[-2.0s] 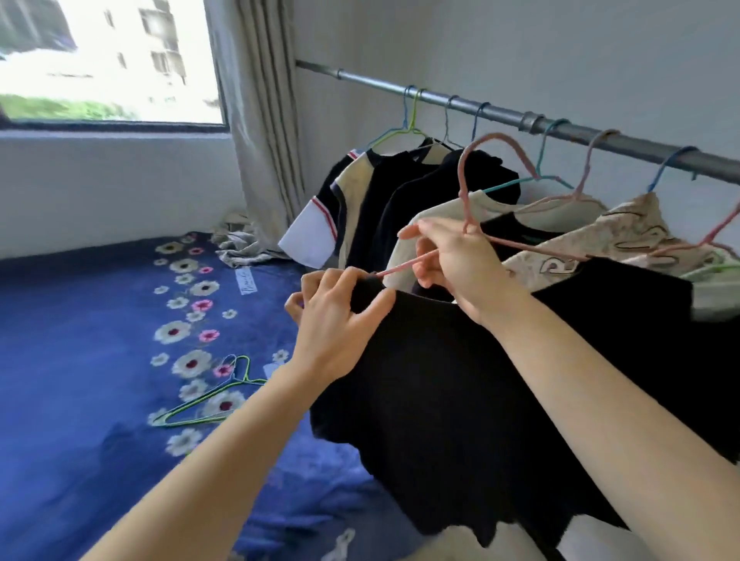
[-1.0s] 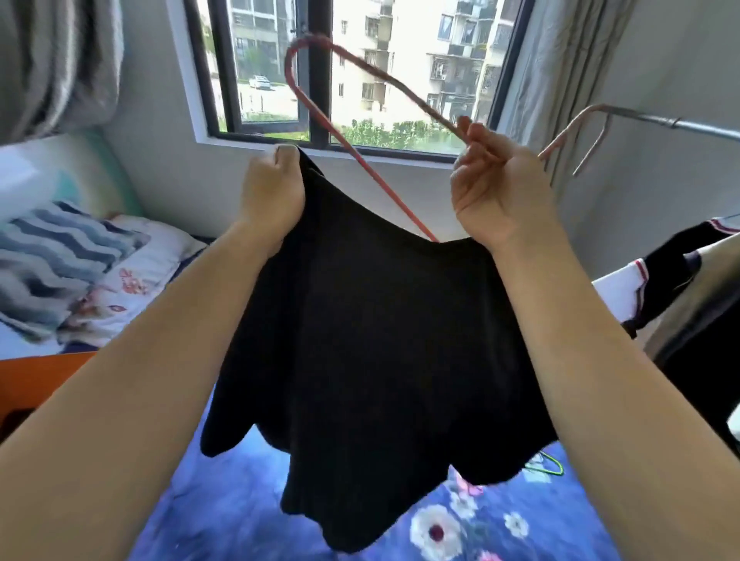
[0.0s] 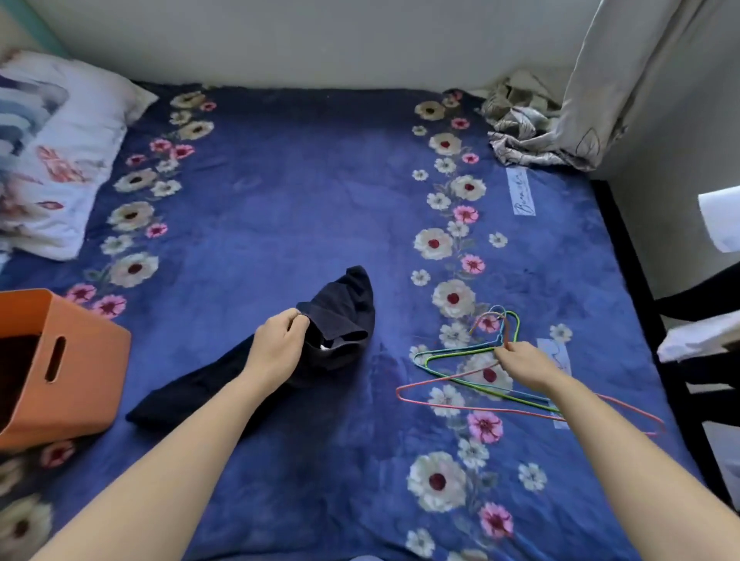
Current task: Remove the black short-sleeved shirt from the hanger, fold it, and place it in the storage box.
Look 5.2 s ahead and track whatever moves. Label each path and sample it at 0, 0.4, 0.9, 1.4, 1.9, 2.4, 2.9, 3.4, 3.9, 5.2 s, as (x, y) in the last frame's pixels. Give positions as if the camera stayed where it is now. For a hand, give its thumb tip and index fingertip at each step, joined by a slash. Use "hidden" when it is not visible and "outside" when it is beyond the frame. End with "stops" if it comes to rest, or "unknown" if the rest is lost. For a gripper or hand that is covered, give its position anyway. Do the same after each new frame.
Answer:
black short-sleeved shirt: (283, 364) (282, 370) (188, 368) outside (142, 292) (206, 93) (230, 196) (293, 313) (291, 327) (310, 343)
pink wire hanger: (520, 387) (495, 386) stops
left hand: (296, 317)/(293, 335) (288, 315)/(285, 342) (43, 259)/(36, 309) outside outside outside (108, 236)/(82, 193) (179, 451)/(166, 416) (321, 428)/(322, 378) (206, 443)/(175, 463)
right hand: (499, 352)/(506, 370) (400, 356)/(405, 326) (339, 231)/(350, 253) (366, 244)/(363, 239) (383, 196)/(404, 172) (438, 27)/(424, 31) (408, 229)/(408, 202) (376, 447)/(389, 418) (374, 380)/(390, 368) (365, 444)/(376, 461)

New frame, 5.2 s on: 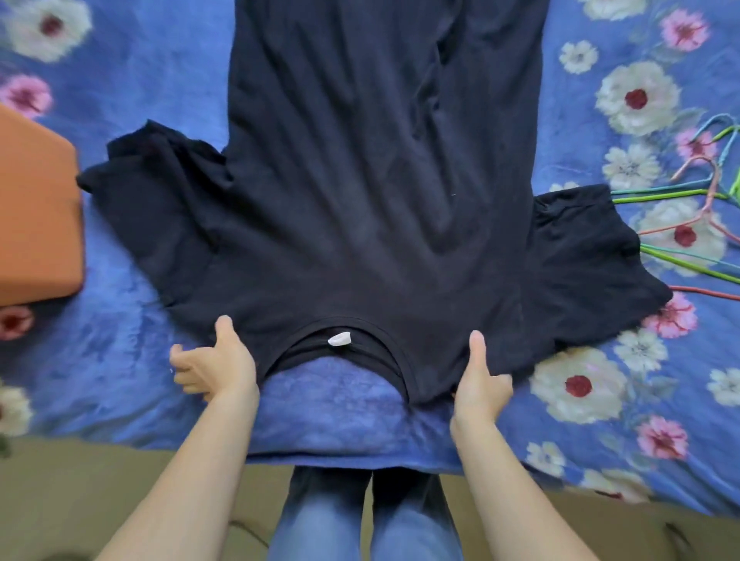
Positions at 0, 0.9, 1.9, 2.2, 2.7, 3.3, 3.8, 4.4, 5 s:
black short-sleeved shirt: (376, 174) (373, 200) (376, 179) (375, 163) (377, 169) (372, 162) (361, 179) (361, 179) (357, 187)
left hand: (226, 320)/(183, 344) (239, 190)/(200, 158) outside outside outside outside (364, 55)/(344, 20) (346, 226)/(321, 200) (523, 334)/(526, 290)
right hand: (477, 332)/(483, 354) (451, 195)/(486, 167) outside outside outside outside (421, 46)/(441, 7) (520, 229)/(532, 205) (658, 289)/(665, 283)

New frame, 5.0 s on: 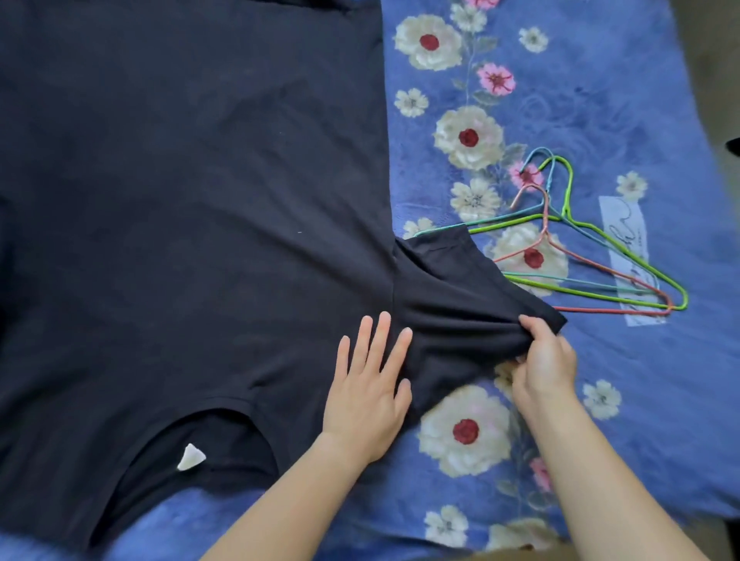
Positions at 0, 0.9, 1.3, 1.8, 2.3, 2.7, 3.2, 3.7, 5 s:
black short-sleeved shirt: (197, 243) (185, 250) (174, 234) (174, 234) (100, 226) (190, 226) (149, 228) (172, 208) (207, 258)
left hand: (400, 383)/(398, 334) (375, 469)/(399, 439) (290, 421)/(285, 377) outside outside (3, 473)/(22, 431) (40, 470)/(69, 390) (41, 452)/(91, 378) outside
right hand: (516, 315)/(521, 307) (338, 317)/(318, 279) (344, 351)/(353, 309) (52, 400)/(71, 341) (26, 369)/(33, 326) (37, 327)/(78, 313) (189, 394)/(205, 334) (323, 395)/(301, 356) (315, 105)/(325, 90)

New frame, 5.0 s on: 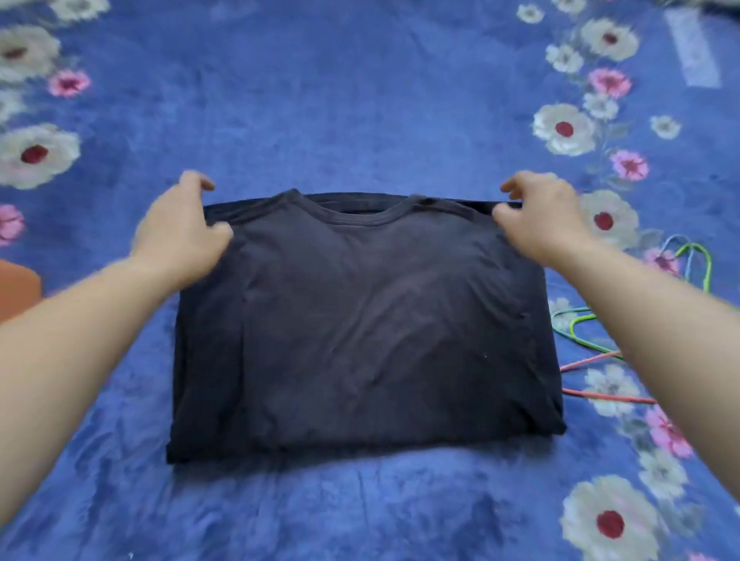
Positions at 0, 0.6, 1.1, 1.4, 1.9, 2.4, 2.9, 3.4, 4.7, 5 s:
black short-sleeved shirt: (370, 324) (363, 321) (364, 326) (369, 333) (353, 400) (339, 392) (341, 396) (348, 392) (307, 407) (217, 430)
left hand: (215, 227)/(206, 192) (182, 303)/(175, 311) (169, 414)/(158, 465) (183, 436)/(184, 468) (139, 519)/(116, 524) (426, 459)/(421, 407) (502, 507)/(503, 458) (299, 315)/(284, 280) (391, 530)/(416, 489) outside/(186, 522)
right hand: (498, 207)/(499, 190) (523, 307)/(530, 308) (547, 404)/(573, 434) (535, 421)/(550, 434) (543, 535)/(557, 521) (520, 336)/(522, 348) (525, 309)/(541, 314) (398, 349)/(393, 313) (441, 289)/(458, 271) (214, 262)/(251, 241)

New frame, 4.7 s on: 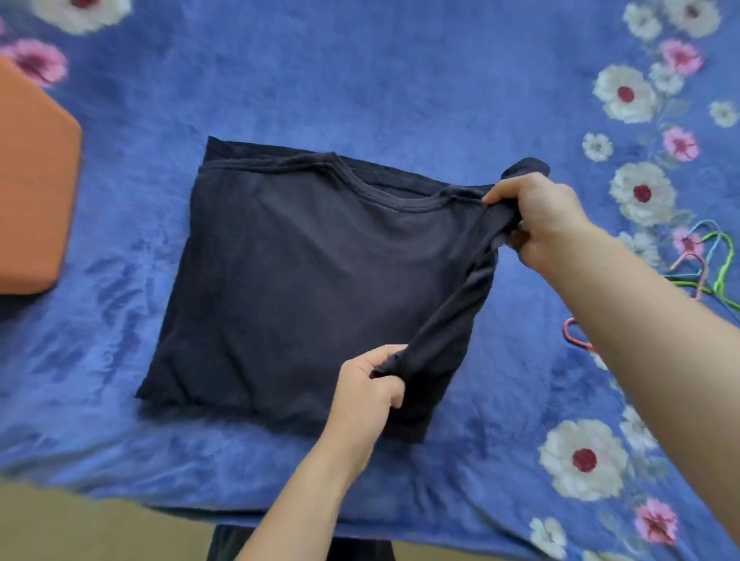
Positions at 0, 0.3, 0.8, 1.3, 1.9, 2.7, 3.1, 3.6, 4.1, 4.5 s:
black short-sleeved shirt: (335, 289) (253, 285) (258, 282) (280, 281) (280, 281) (257, 225) (281, 227) (291, 219) (292, 223) (280, 242)
left hand: (401, 404)/(432, 372) (203, 393)/(221, 349) (149, 338)/(164, 342) (219, 363)/(200, 317) (186, 294)/(162, 254) (88, 204)/(155, 236) (179, 181)/(194, 212) (191, 144)/(191, 174) (253, 203)/(238, 164) (209, 230)/(215, 240)
right hand: (485, 202)/(504, 189) (271, 122)/(306, 116) (311, 289)/(326, 253) (380, 296)/(404, 261) (364, 346)/(372, 336) (386, 284)/(369, 270) (376, 210)/(383, 244) (395, 178)/(392, 210) (368, 207)/(386, 179) (349, 241)/(350, 235)

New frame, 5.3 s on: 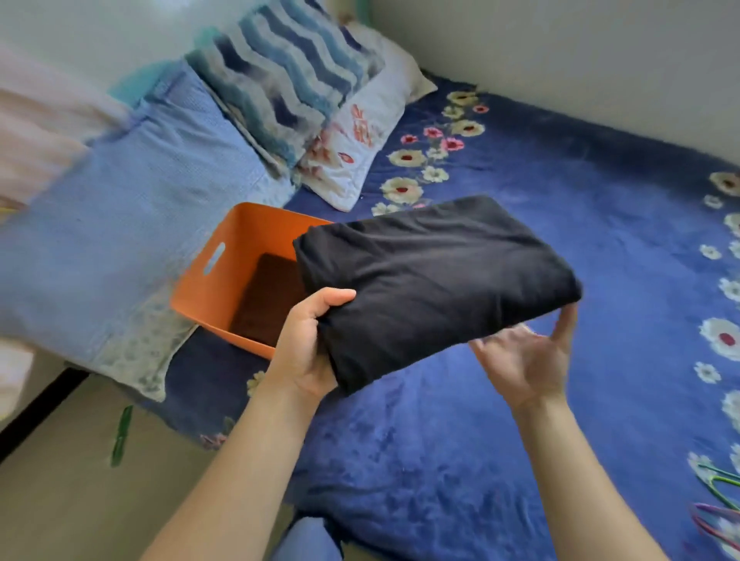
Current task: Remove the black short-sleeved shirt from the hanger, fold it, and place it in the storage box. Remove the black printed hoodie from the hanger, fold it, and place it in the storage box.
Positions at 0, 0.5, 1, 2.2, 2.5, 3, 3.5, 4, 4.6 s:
black short-sleeved shirt: (434, 283) (263, 299) (267, 283) (269, 295) (274, 294) (274, 294) hidden hidden hidden
left hand: (362, 301)/(389, 299) (195, 254)/(233, 277) (213, 309)/(219, 309) (261, 331)/(253, 302) (289, 319)/(289, 308) (523, 423)/(523, 404) outside unknown
right hand: (561, 289)/(493, 280) (305, 273)/(300, 275) (282, 278)/(287, 270) (286, 291)/(282, 267) (323, 301)/(324, 275) (619, 489)/(628, 440) unknown

